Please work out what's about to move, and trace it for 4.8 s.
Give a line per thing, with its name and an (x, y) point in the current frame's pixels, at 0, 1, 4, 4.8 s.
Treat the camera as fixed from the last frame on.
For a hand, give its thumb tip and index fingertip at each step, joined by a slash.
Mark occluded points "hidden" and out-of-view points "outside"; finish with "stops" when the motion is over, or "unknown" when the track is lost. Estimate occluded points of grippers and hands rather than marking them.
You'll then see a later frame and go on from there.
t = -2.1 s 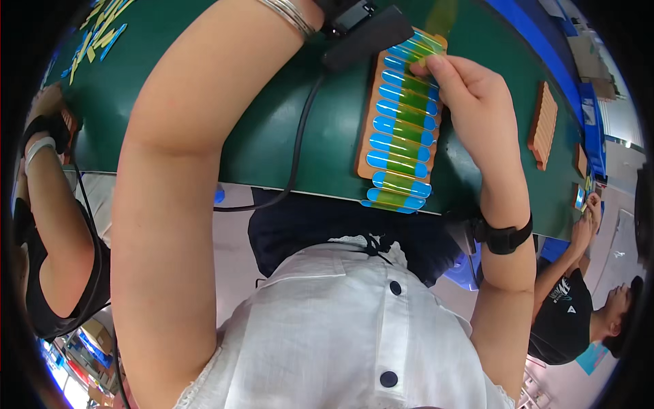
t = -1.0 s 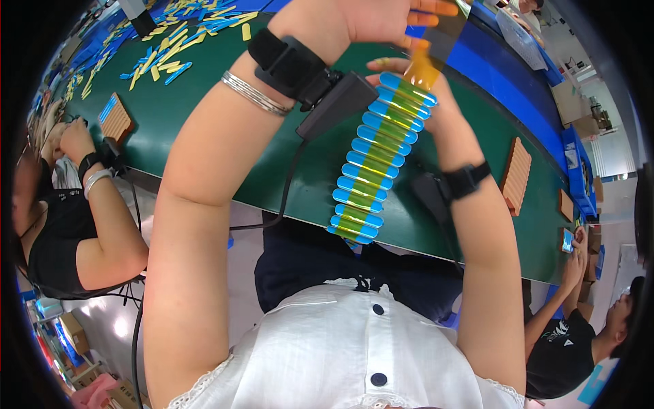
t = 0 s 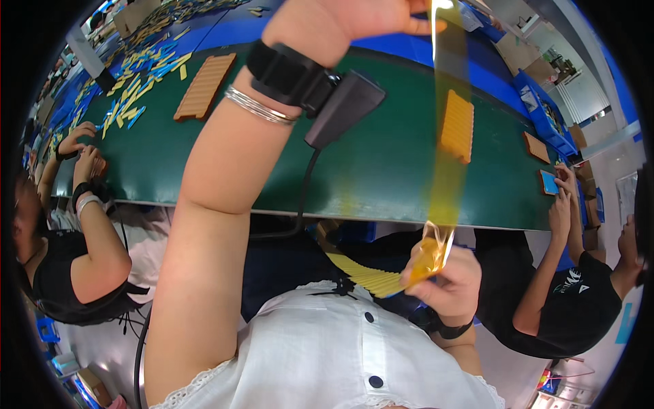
yellow tape strip with blue pieces: (443, 199) (384, 136) (346, 147) (340, 161)
left hand: outside outside/(430, 3) outside outside/(374, 20)
right hand: (400, 296)/(401, 269) (404, 173)/(405, 167) (352, 196)/(345, 190) (345, 132)/(344, 146)

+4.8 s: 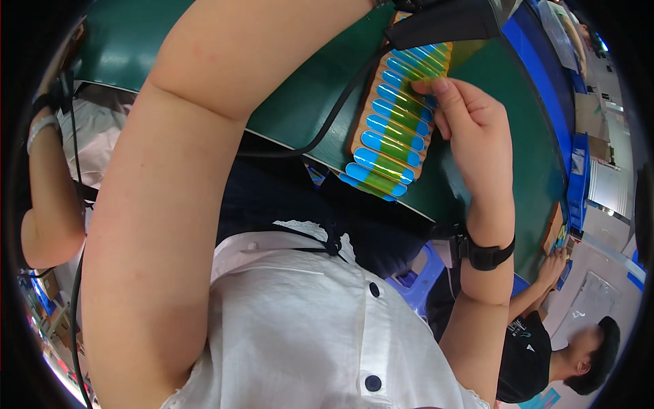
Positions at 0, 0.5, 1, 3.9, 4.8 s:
yellow tape strip with blue pieces: (407, 110) (405, 112) (424, 92) hidden (462, 134)
orange grooved tray: (401, 102) (401, 102) (396, 100) (532, 158) (532, 158)
right hand: (433, 81)/(416, 92) (441, 27)/(426, 40) (406, 97)/(394, 55) (470, 148)/(471, 142) (459, 136)/(459, 129)

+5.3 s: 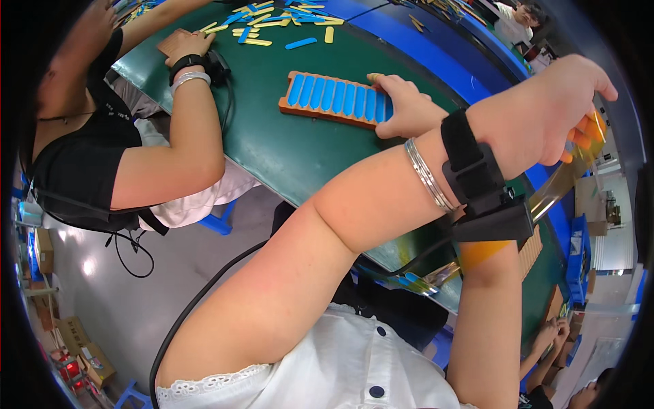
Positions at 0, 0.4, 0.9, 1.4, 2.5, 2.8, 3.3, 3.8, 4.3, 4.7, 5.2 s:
yellow tape strip with blue pieces: (490, 240) (479, 244) (491, 233) (472, 230) (460, 231) (455, 235) (441, 235) (432, 233) (476, 207) (481, 210) (517, 240)
orange grooved tray: (339, 100) (437, 197) (437, 242) (442, 234) (442, 234) (442, 234) (442, 234) (442, 234) (440, 220) (356, 82) (356, 82)
right hand: (381, 131)/(374, 77) (469, 197)/(460, 158) (460, 206)/(438, 189) (420, 289)/(434, 276) (413, 286)/(423, 270) (424, 280)/(425, 273) (449, 242)/(435, 246) (471, 178)/(460, 188) (450, 236)/(459, 211) (452, 102)/(429, 101) (498, 249)/(504, 224)

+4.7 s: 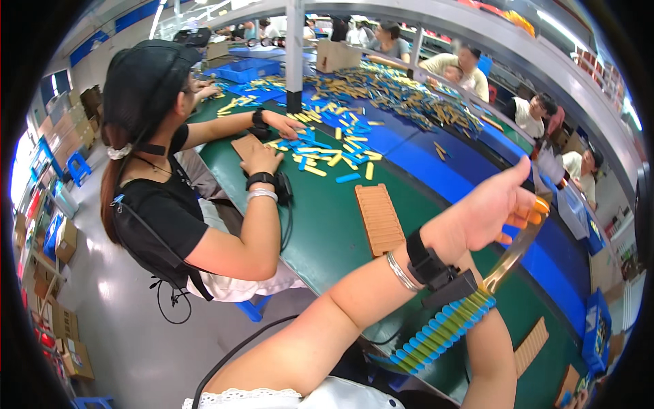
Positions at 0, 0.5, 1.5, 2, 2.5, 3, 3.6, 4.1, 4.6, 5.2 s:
yellow tape strip with blue pieces: (465, 312) (499, 331) (500, 385) (496, 336) (488, 335) (486, 339) (495, 325) (490, 338) (499, 328) (494, 325)
left hand: (521, 155)/(546, 214) (549, 226)/(551, 258) (568, 195)/(584, 261) (579, 217)/(578, 255) (573, 220)/(570, 248) (575, 224)/(568, 248) (565, 190)/(579, 246) (572, 214)/(581, 262) (563, 199)/(581, 247) (545, 203)/(569, 234)
right hand: (450, 232)/(435, 231) (481, 340)/(489, 320) outside/(453, 408) (456, 359)/(479, 341) (460, 360)/(475, 346) (462, 361)/(476, 346) (496, 373)/(521, 336) (491, 381)/(515, 339) (489, 382)/(513, 340) (487, 382)/(511, 343)

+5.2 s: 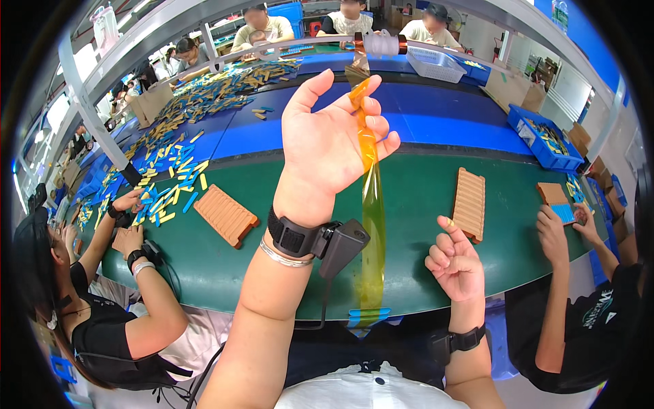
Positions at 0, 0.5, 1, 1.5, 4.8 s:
yellow tape strip with blue pieces: (373, 225) (372, 238) (378, 234) (378, 233) (364, 262)
orange grooved tray: (556, 202) (556, 202) (556, 202) (504, 236) (357, 269)
left hand: (322, 76)/(378, 77) (322, 60)/(388, 77) (312, 54)/(407, 79) (302, 53)/(401, 74) (333, 91)/(361, 102)
right hand: (448, 269)/(440, 216) (462, 267)/(443, 204) (432, 268)/(436, 218) (511, 269)/(535, 236) (373, 270)/(373, 276)

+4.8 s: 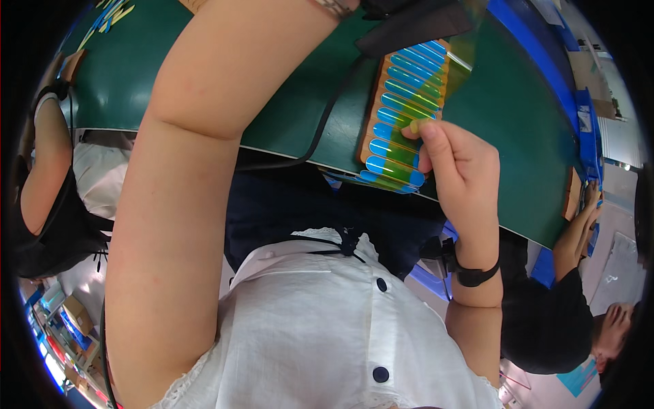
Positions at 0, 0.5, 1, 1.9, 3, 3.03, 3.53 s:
yellow tape strip with blue pieces: (419, 107) (409, 121) (433, 61) (402, 82) (490, 108) (484, 102) (484, 85)
orange grooved tray: (406, 110) (406, 110) (408, 77) (548, 146) stops
right hand: (425, 126)/(413, 132) (439, 54)/(424, 74) (439, 49)/(429, 23) (419, 82)/(412, 47) (476, 186)/(490, 115) (476, 173)/(490, 107) (448, 145)/(461, 111)

